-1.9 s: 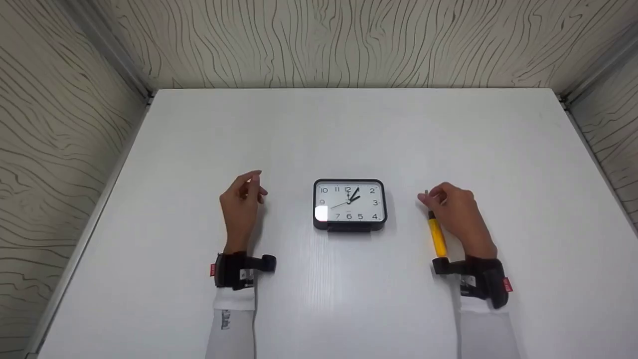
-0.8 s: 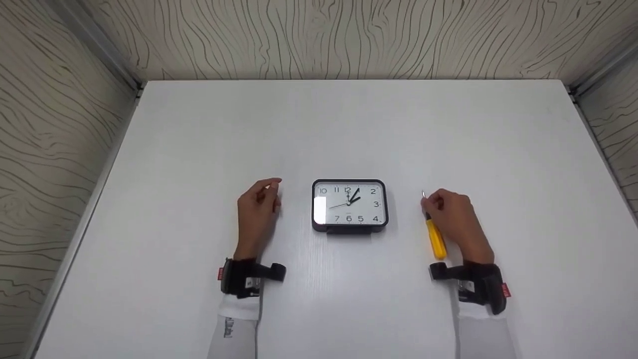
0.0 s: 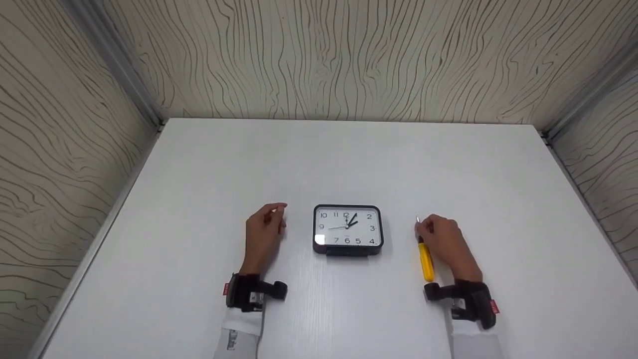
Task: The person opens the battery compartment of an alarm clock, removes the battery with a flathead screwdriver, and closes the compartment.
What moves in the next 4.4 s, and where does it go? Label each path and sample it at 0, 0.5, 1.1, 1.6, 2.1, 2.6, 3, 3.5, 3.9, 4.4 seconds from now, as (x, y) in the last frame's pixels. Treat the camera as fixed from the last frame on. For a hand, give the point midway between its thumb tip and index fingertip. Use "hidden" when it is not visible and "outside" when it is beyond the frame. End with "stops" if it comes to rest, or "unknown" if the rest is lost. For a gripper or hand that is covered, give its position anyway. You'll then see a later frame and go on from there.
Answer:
left hand: (293, 216) (310, 223) (328, 245) (329, 237) (329, 237) (329, 236) stops

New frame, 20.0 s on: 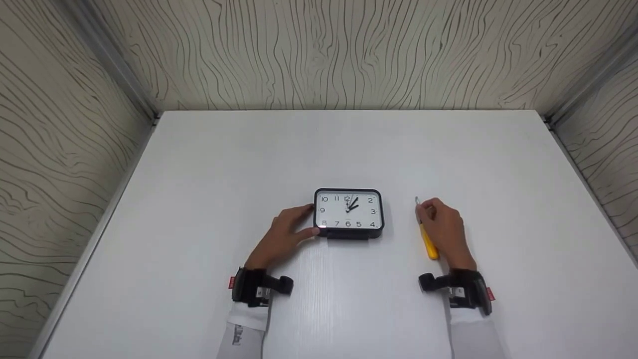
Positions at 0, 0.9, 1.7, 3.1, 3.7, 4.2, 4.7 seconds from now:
yellow-handled flathead screwdriver: (425, 229) (424, 230) (425, 230) (424, 229) (425, 229) (419, 230) (409, 229)
right hand: (425, 217) (426, 217) (426, 217) (426, 217) (426, 215) (410, 206) (381, 210)

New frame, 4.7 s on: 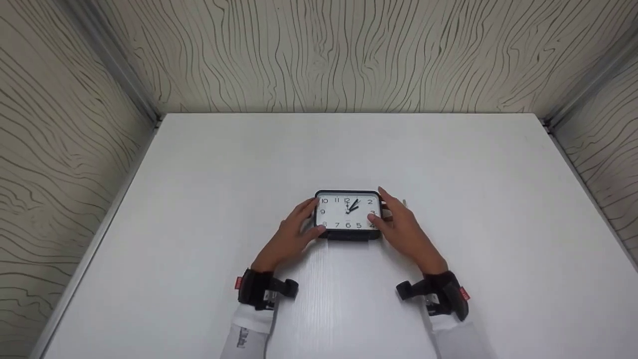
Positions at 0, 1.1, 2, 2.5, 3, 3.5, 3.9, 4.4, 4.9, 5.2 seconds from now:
left hand: (330, 221) (329, 221) (291, 226) (292, 227) (298, 227) (308, 231) stops
right hand: (381, 212) (379, 213) (426, 220) (427, 222) (421, 219) (401, 221) stops

